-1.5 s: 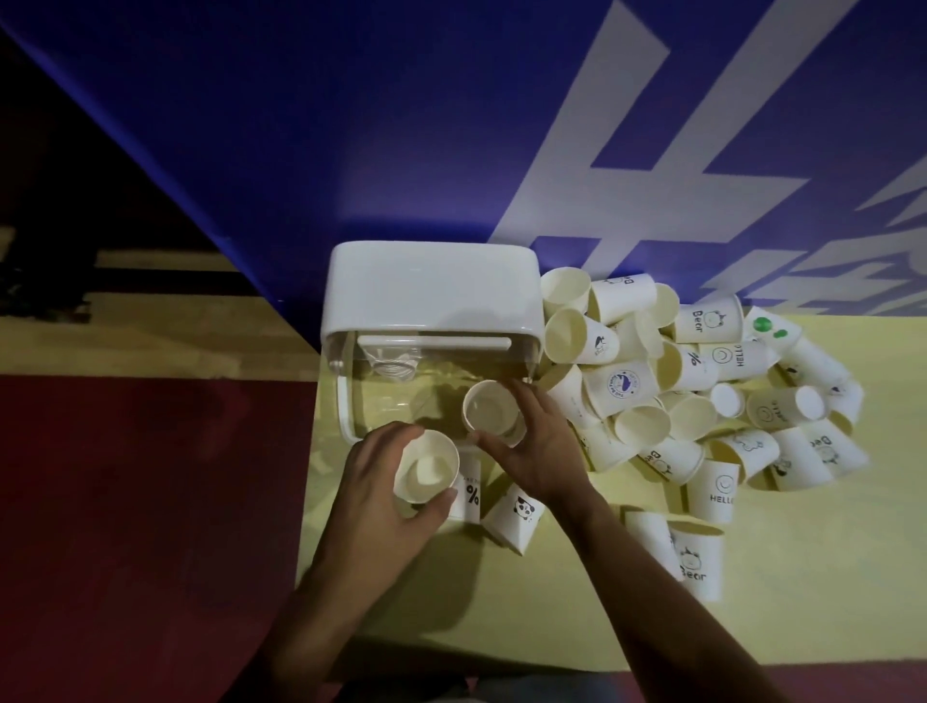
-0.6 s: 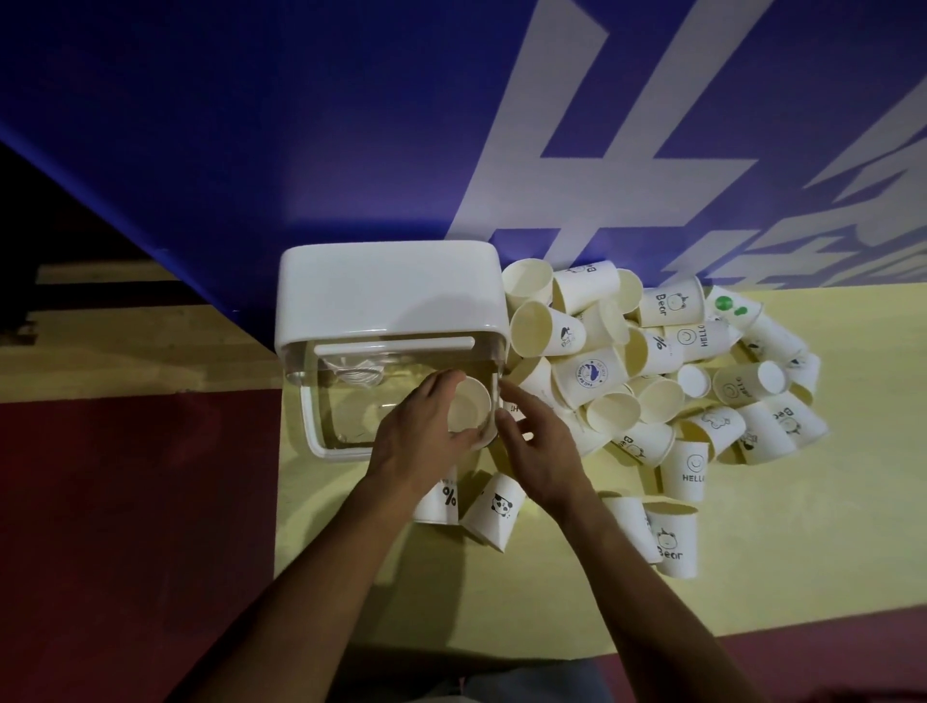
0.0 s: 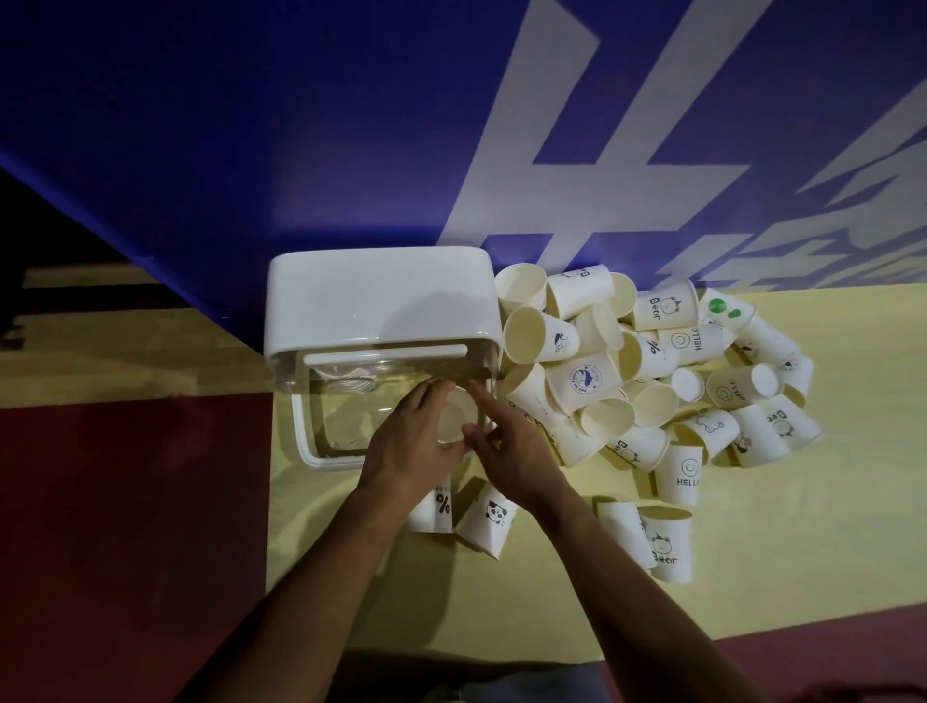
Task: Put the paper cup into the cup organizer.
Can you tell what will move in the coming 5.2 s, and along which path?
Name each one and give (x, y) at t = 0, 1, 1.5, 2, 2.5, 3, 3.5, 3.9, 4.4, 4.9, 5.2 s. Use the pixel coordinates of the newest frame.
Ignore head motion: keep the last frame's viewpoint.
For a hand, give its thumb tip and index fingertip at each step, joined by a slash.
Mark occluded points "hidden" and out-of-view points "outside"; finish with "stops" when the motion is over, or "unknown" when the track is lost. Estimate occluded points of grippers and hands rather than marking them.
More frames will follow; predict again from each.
white paper cup with smiley print: (740, 386) (740, 386) (757, 379) (760, 356) (809, 392) (659, 427) (418, 480) (361, 490) (350, 475) (358, 463) (424, 436)
white Beer paper cup: (788, 423) (788, 423) (788, 423) (799, 420) (871, 411) (747, 435) (531, 455) (458, 414) (456, 418) (449, 417) hidden
left hand: (472, 436)/(450, 378) (804, 430)/(791, 368) (782, 392)/(772, 361) (803, 384)/(752, 342) (852, 428)/(813, 354) (697, 453)/(645, 392) (440, 516)/(399, 443) (385, 525)/(346, 456) (373, 505)/(337, 442) (384, 493)/(342, 429) (451, 474)/(404, 399)
right hand: (464, 422)/(469, 379) (834, 482)/(822, 481) (837, 449)/(839, 440) (800, 434)/(815, 422) (845, 416)/(873, 387) (718, 462)/(758, 402) (511, 487)/(550, 412) (431, 441)/(467, 375) (435, 449)/(467, 381) (427, 445)/(456, 380) (466, 424)/(458, 392)

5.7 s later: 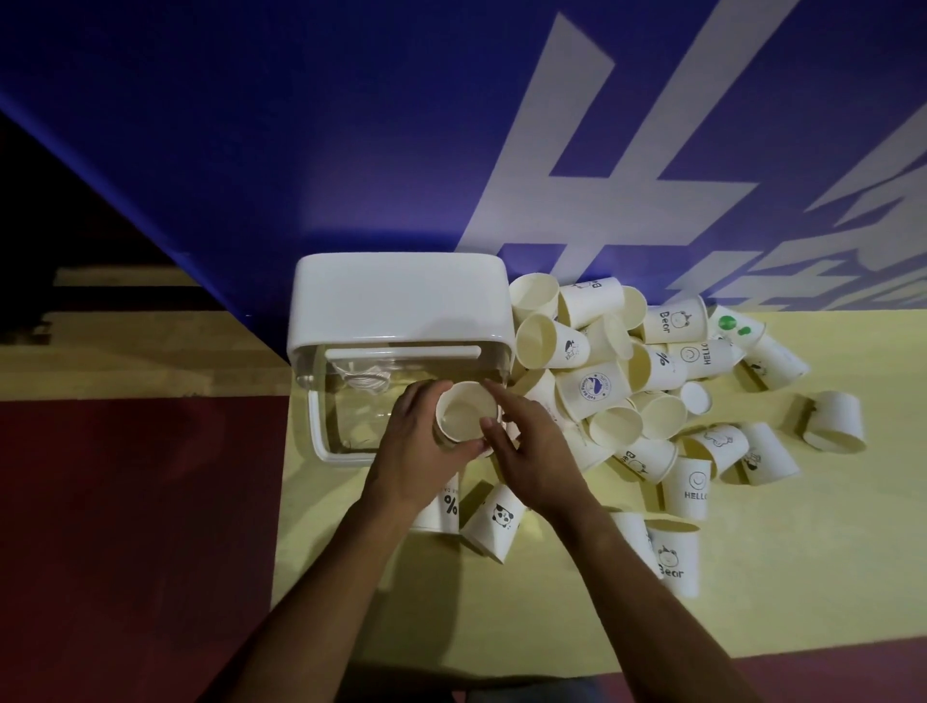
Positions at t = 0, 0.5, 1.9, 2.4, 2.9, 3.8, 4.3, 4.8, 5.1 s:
white paper cup with blue logo: (836, 422) (836, 422) (870, 421) outside outside (617, 424) (469, 420) (461, 417) hidden
white paper cup with faint print: (775, 362) (775, 362) (775, 362) (778, 360) (851, 362) (496, 455) (374, 486) (398, 449) (465, 413)
left hand: (485, 438)/(450, 380) (482, 435)/(446, 380) (868, 415)/(844, 372) (779, 381)/(825, 356) (876, 391)/(855, 335) (536, 491)/(496, 421) (407, 518)/(361, 453) (435, 477)/(391, 414) (488, 442)/(453, 381)
right hand: (484, 416)/(486, 384) (480, 423)/(486, 383) (838, 422)/(843, 451) (900, 434)/outside (924, 441)/outside (590, 447)/(627, 385) (448, 446)/(474, 385) (472, 411)/(480, 379) (504, 410)/(495, 388)

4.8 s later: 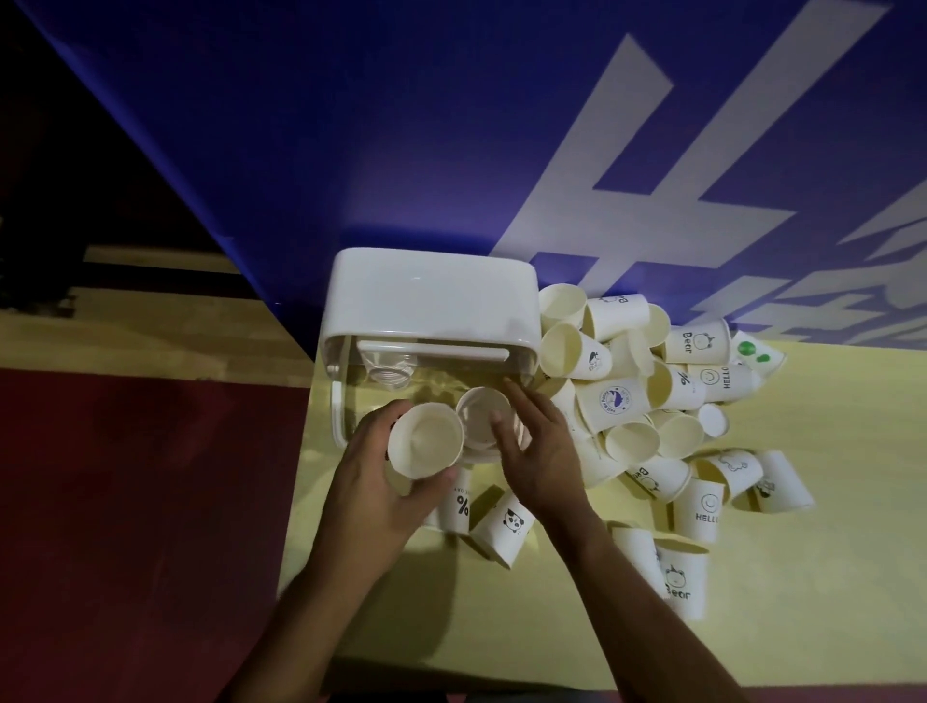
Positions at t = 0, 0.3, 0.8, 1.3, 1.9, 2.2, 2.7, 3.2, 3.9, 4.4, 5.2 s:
white paper cup with faint print: (426, 442) (490, 413) (487, 415) (488, 415) (488, 415) (488, 415) (488, 415) (488, 415) (488, 415) (488, 415) hidden
white HELLO smiley paper cup: (724, 381) (724, 381) (724, 381) (724, 381) (724, 381) (724, 381) (802, 367) (777, 375) (795, 392) (646, 447) (390, 486)
white paper cup with green dots: (755, 354) (755, 354) (755, 354) (755, 354) (755, 354) (755, 354) (755, 354) (755, 354) (859, 384) (734, 416) (495, 417)
left hand: (460, 473)/(422, 407) (512, 443)/(481, 381) (505, 438)/(476, 382) (528, 457)/(485, 397) (756, 429)/(730, 371) (760, 410)/(772, 361) (807, 384)/(789, 348) (798, 398)/(771, 332) (834, 415)/(782, 357) (673, 461)/(627, 396) (403, 513)/(378, 447)
right hand: (495, 413)/(504, 382) (530, 413)/(521, 391) (504, 426)/(508, 394) (555, 435)/(544, 424) (785, 516)/(771, 520) (834, 503)/(827, 509) (839, 452)/(827, 447) (761, 379)/(782, 347) (838, 401)/(874, 368) (714, 440)/(747, 386) (473, 439)/(505, 383)

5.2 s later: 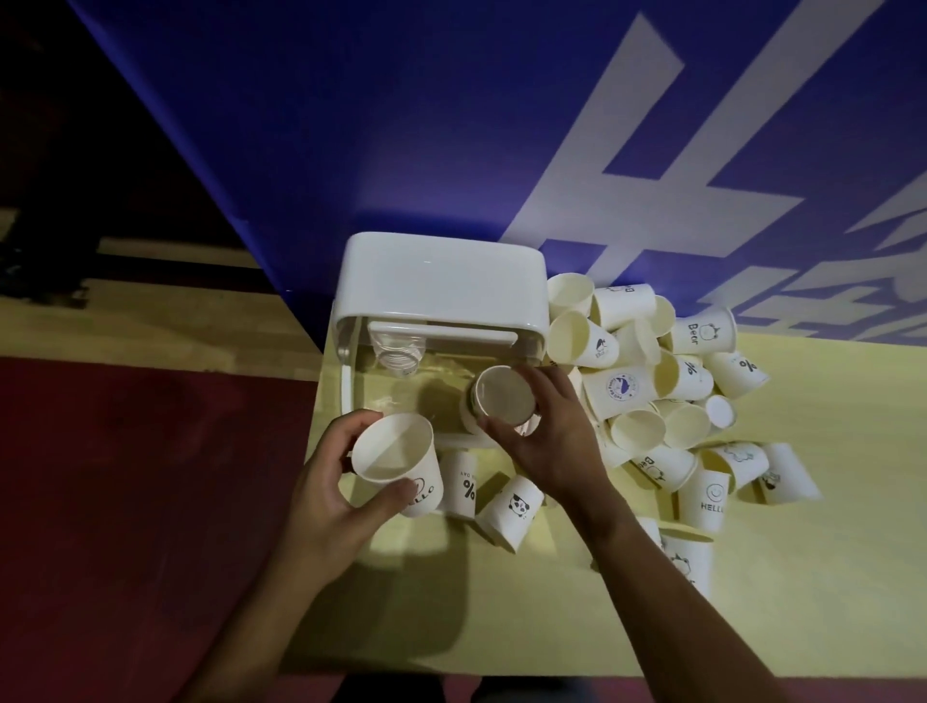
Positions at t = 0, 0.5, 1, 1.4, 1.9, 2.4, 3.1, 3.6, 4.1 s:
white HELLO smiley paper cup: (400, 459) (417, 432) (499, 392) (491, 401) (492, 400) (494, 399) (494, 399) hidden hidden
white paper cup with small dark print: (784, 474) (784, 474) (784, 474) (784, 474) (784, 474) (784, 474) (789, 470) (891, 457) outside
white paper cup with percent sign: (739, 373) (739, 373) (739, 373) (739, 373) (739, 373) (739, 373) (739, 373) (737, 365) (861, 385)
left hand: (414, 483)/(389, 420) (442, 466)/(405, 403) (526, 420)/(493, 354) (513, 423)/(481, 364) (522, 429)/(474, 361) (736, 441)/(716, 385) (805, 436)/(794, 385) (745, 381)/(775, 375) (891, 414)/(872, 353)
right hand: (481, 419)/(513, 366) (490, 404)/(513, 367) (530, 394)/(533, 360) (506, 410)/(517, 374) (522, 403)/(527, 369) (735, 475)/(718, 472) (781, 493)/(811, 485) (874, 459)/(914, 452) (923, 449)/outside

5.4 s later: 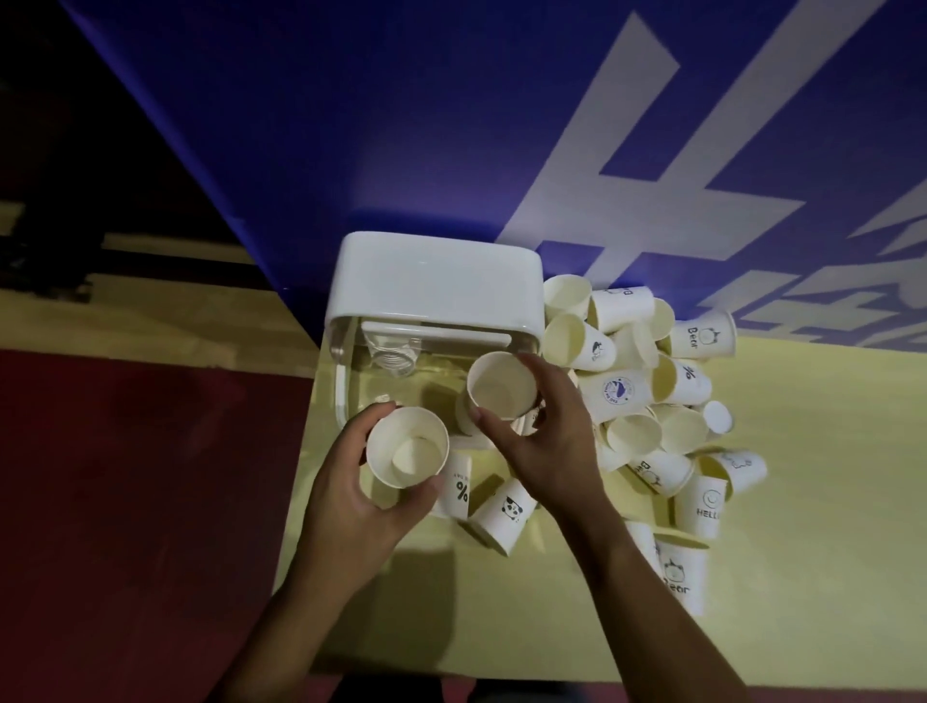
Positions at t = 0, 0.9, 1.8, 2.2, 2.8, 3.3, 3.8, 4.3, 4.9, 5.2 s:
white paper cup with percent sign: (407, 448) (487, 393) (485, 398) (487, 391) (482, 355) stops
white paper cup with blue cartoon: (643, 546) (643, 546) (643, 546) (643, 546) (643, 546) (643, 546) (643, 546) (646, 571) (661, 562) (637, 528)
white Beer paper cup: (682, 575) (682, 575) (682, 575) (682, 575) (682, 575) (682, 575) (682, 575) (682, 575) (692, 561) (691, 540)
left hand: (442, 479)/(399, 408) (512, 431)/(474, 353) (507, 426)/(465, 360) (485, 422)/(469, 392) (476, 378)/(483, 366) (482, 432)/(462, 386) (690, 521)/(678, 455) (670, 616)/(661, 529) (671, 540)/(639, 522) (652, 510)/(620, 502)
right hand: (475, 413)/(517, 356) (544, 396)/(529, 373) (503, 412)/(521, 373) (491, 413)/(492, 385) (488, 351)/(481, 356) (547, 423)/(546, 410) (716, 555)/(711, 535) (744, 594)/(743, 573) (691, 575)/(700, 559) (675, 564)/(709, 535)

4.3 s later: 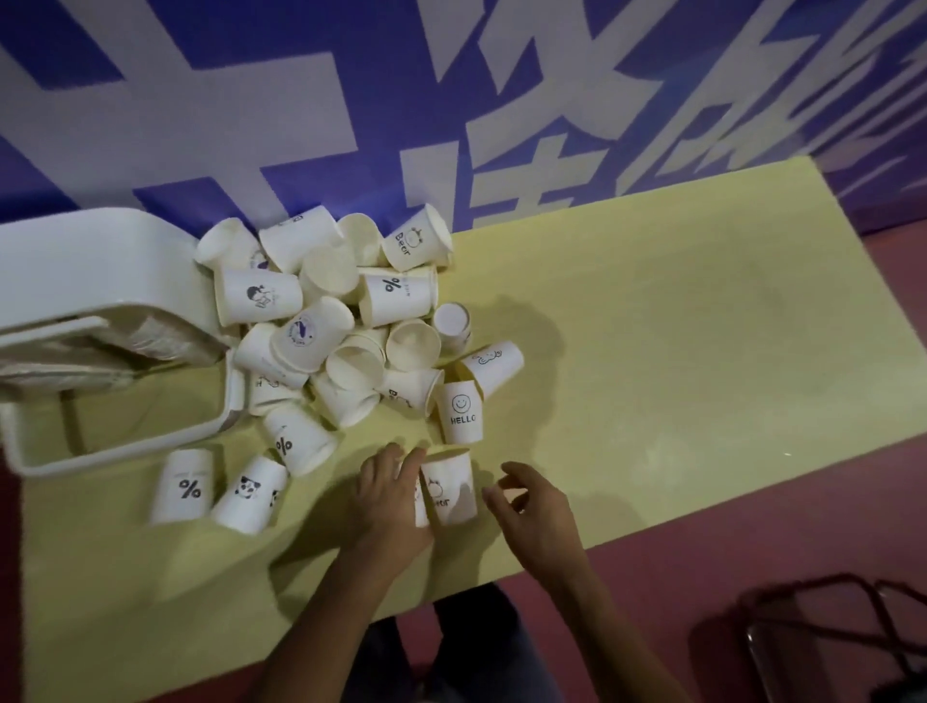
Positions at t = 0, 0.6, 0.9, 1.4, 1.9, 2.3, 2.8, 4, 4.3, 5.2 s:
white paper cup with blue cartoon: (410, 497) (391, 489) (317, 471) outside (22, 420) (82, 421) (50, 435) hidden hidden hidden
white Beer paper cup: (450, 486) (447, 472) (388, 461) (133, 473) (91, 432) (104, 414) (23, 411) (64, 427) stops
left hand: (434, 532)/(420, 450) (375, 467)/(368, 456) (286, 455)/(309, 448) (15, 528)/outside (44, 437)/outside (93, 445)/(55, 392) (65, 455)/(45, 414) (47, 455)/(34, 409) (30, 456)/(1, 411) (433, 368)/(423, 320)
right hand: (483, 488)/(501, 464) (429, 490)/(449, 468) (357, 494)/(391, 452) (82, 512)/(122, 432) (31, 474)/(83, 394) (69, 450)/(93, 372) outside/(8, 375) (43, 458)/(57, 382) (18, 458)/(62, 375) (432, 425)/(480, 416)

